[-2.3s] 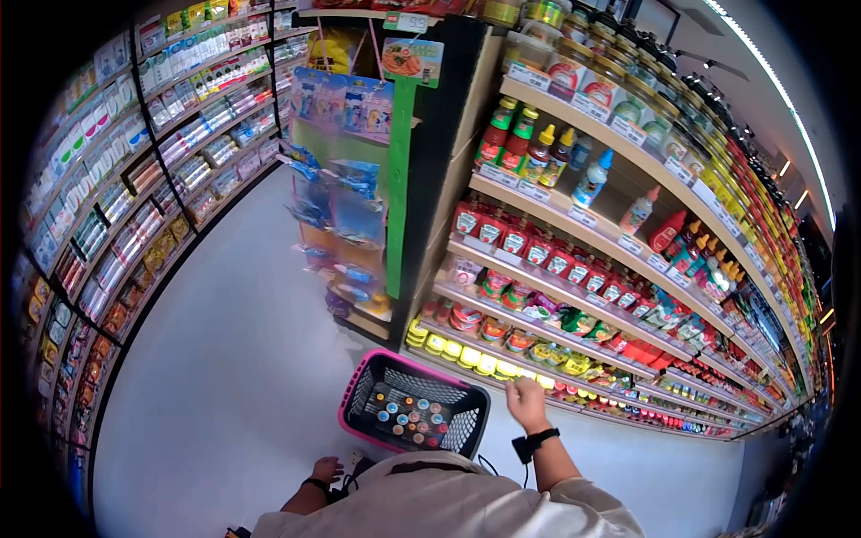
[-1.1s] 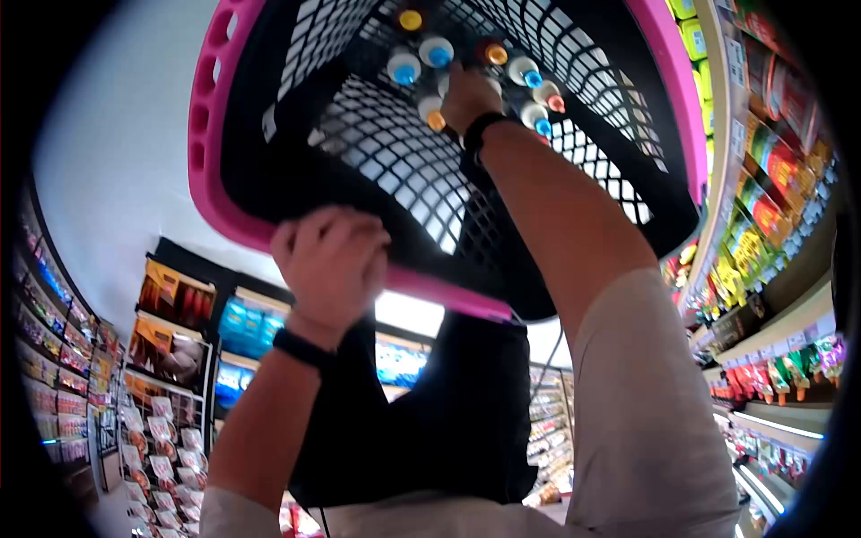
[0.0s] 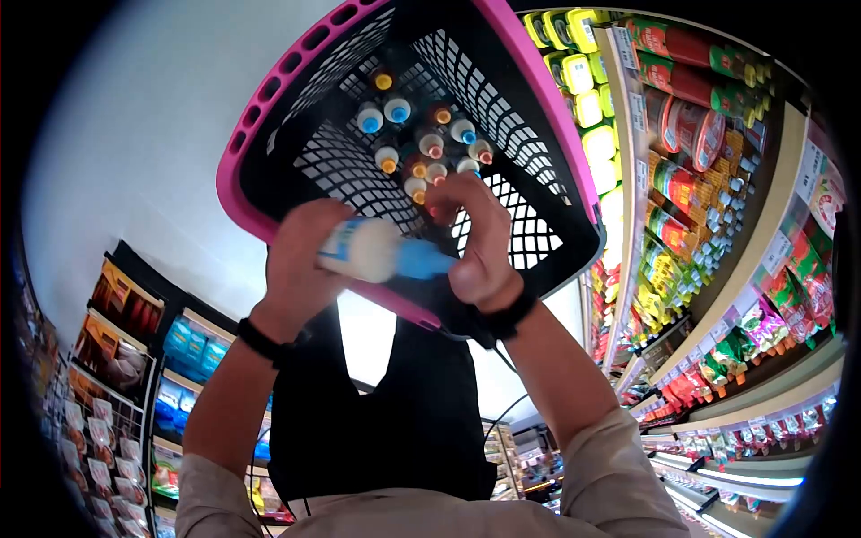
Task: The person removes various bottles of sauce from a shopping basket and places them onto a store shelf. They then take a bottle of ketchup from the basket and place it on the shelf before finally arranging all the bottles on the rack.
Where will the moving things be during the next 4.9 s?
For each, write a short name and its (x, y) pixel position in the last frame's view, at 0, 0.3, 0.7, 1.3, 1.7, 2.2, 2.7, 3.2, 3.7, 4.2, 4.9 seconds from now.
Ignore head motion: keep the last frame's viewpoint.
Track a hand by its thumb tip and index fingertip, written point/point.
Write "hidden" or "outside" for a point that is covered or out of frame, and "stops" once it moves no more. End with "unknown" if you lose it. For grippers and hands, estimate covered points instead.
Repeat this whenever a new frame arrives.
white sauce bottle with blue cap: (377, 252) (198, 249) (175, 228) (234, 297) (204, 282) hidden hidden hidden hidden hidden hidden
white sauce bottle with orange cap and pink label: (387, 157) (387, 157) (387, 157) (387, 157) (379, 159) (470, 366) hidden hidden hidden hidden hidden
left hand: (363, 265)/(351, 213) (241, 222)/(199, 197) (237, 227)/(212, 210) (277, 293)/(249, 273) (247, 286)/(221, 261) outside unknown
right hand: (447, 262)/(434, 195) (364, 145)/(373, 144) (386, 162)/(388, 163) (389, 165)/(399, 137) (390, 172)/(397, 156) (482, 342)/(497, 314) outside outside unknown

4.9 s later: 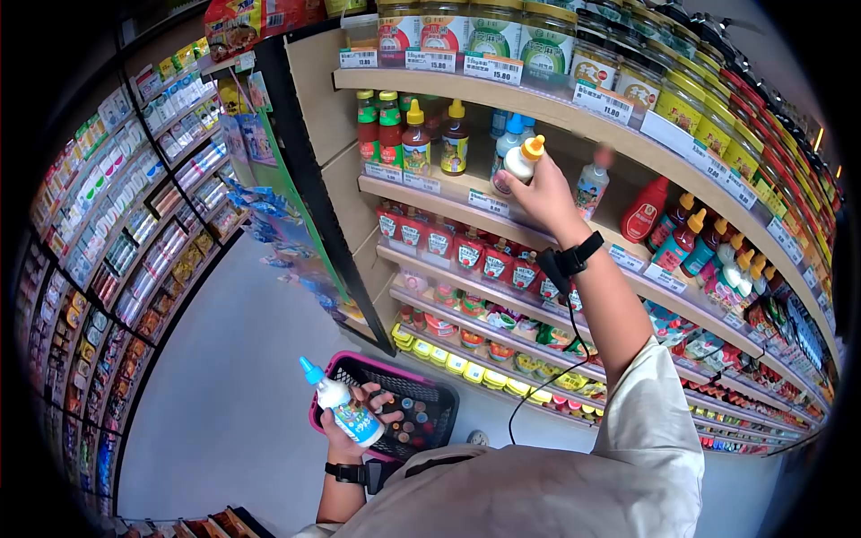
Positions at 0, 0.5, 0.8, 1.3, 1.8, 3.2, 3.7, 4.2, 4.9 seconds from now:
white sauce bottle with blue cap: (344, 406) (325, 405) (380, 380) (420, 399) (356, 417) (414, 407) (442, 379) (499, 390) (524, 382)
white sauce bottle with orange cap and pink label: (518, 164) (502, 164) (503, 165) (503, 165) (503, 160) (671, 363) (681, 382) (766, 309) (754, 296)
left hand: (323, 409)/(360, 399) (314, 406)/(347, 401) (375, 386)/(397, 375) (407, 397)/(440, 392) (342, 421)/(371, 407) (407, 410)/(428, 404) (436, 375)/(456, 374) (499, 392)/(507, 385) (528, 387)/(530, 381)
right hand: (502, 174)/(522, 154) (492, 187)/(525, 169) (460, 331)/(465, 321) (437, 373)/(437, 370) (485, 174)/(520, 156) (675, 362)/(688, 358) (678, 384)/(700, 377) (759, 307)/(774, 306) (750, 286)/(764, 292)

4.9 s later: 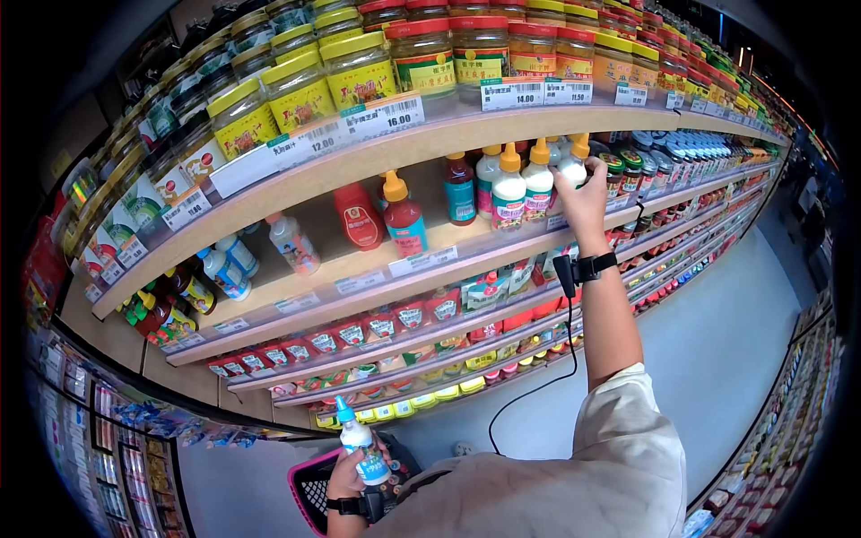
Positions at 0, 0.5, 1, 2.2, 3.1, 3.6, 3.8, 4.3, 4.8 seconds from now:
white sauce bottle with blue cap: (361, 447) (368, 437) (385, 432) (375, 445) (298, 486) (263, 513) (258, 509) (250, 445) (206, 298)
left hand: (360, 452)/(373, 437) (368, 441)/(381, 429) (384, 438)/(396, 421) (373, 456)/(385, 437) (287, 507)/(301, 489) (244, 529)/(266, 516) (241, 522)/(259, 512) (235, 455)/(258, 452) (251, 448)/(257, 428)
right hand: (554, 170)/(582, 159) (571, 179)/(572, 167) (561, 182)/(574, 158) (499, 308)/(499, 311) (289, 494)/(281, 477) (250, 502)/(262, 507) (246, 497)/(254, 497) (231, 449)/(227, 429) (201, 319)/(198, 287)

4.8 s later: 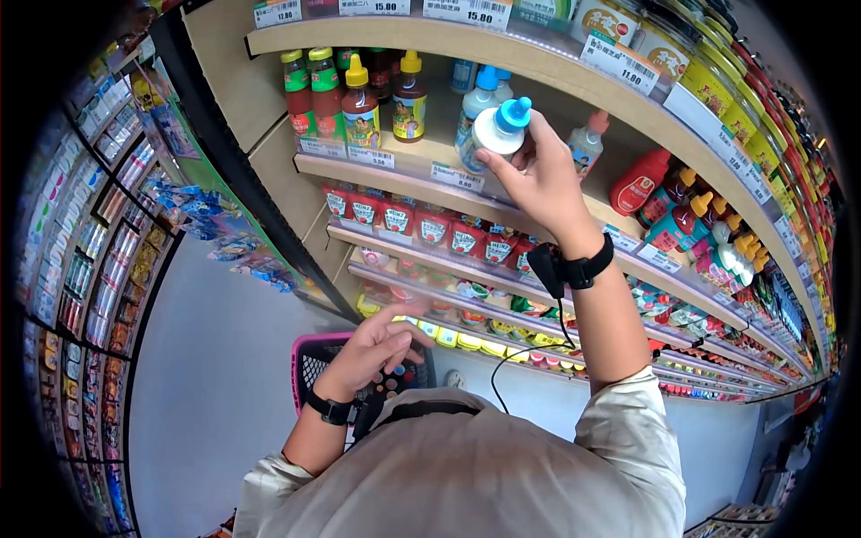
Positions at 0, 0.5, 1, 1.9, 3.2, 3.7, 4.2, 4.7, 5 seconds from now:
white sauce bottle with blue cap: (495, 136) (474, 128) (472, 138) stops
red ketchup bottle with orange cap and teal label: hidden hidden hidden hidden (300, 389) (326, 391) (344, 392) (358, 393) (356, 392)
cream dressing bottle with pink cap: hidden hidden hidden hidden (304, 387) (330, 381) (349, 376) (363, 373) (360, 371)
left hand: (407, 336)/(421, 312) (373, 357)/(388, 342) (321, 299)/(362, 289) (359, 359)/(375, 368) (260, 405)/(266, 405) (356, 389)/(359, 388) (364, 397)/(367, 399) (363, 396)/(360, 387) (363, 394)/(359, 388)
right hand: (486, 155)/(505, 119) (470, 136)/(490, 117) (511, 189)/(517, 172) (563, 311)/(556, 308) (376, 385)/(378, 385) (377, 392)/(384, 390) (380, 387)/(380, 382) (369, 375)/(374, 376) (387, 382)/(390, 379)

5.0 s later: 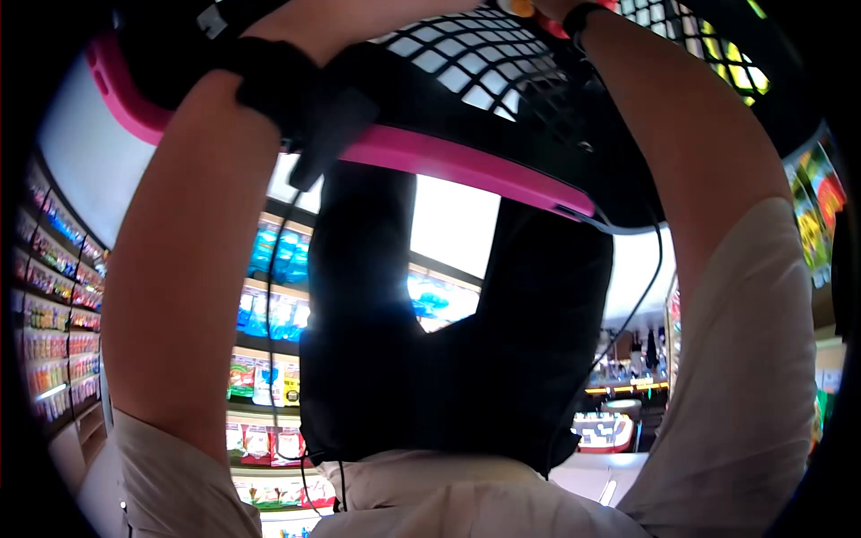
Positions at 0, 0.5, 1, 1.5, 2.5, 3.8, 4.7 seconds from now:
red ketchup bottle with orange cap and teal label: (499, 15) outside hidden hidden outside outside outside

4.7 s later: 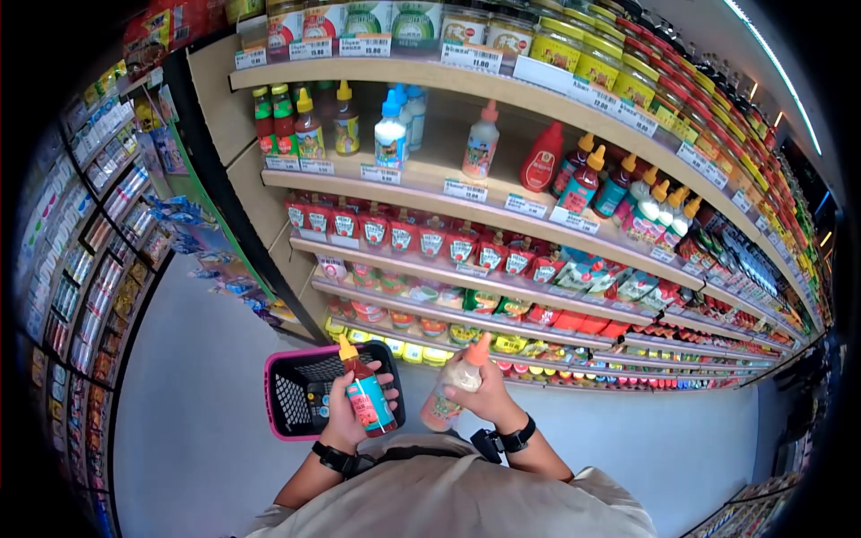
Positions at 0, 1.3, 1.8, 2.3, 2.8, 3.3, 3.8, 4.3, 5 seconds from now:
red ketchup bottle with orange cap and teal label: (366, 393) (477, 146) (424, 186) (386, 215) (424, 236) (492, 273) (564, 353) (585, 351) (555, 225)
cream dressing bottle with pink cap: (455, 387) (572, 212) (499, 155) (476, 147) stops
left hand: (348, 372)/(377, 364) (493, 164)/(466, 123) (445, 211)/(413, 167) (411, 236)/(382, 195) (439, 258)/(428, 212) (506, 284)/(483, 248) (567, 356)/(552, 323) (587, 346)/(574, 330) (566, 250)/(554, 196)
right hand: (441, 392)/(450, 365) (550, 235)/(594, 200) (480, 163)/(508, 139) (461, 164)/(488, 136) (482, 170)/(509, 141) (514, 325)/(505, 274) (582, 391)/(573, 353) (591, 397)/(583, 364) (575, 256)/(587, 219)

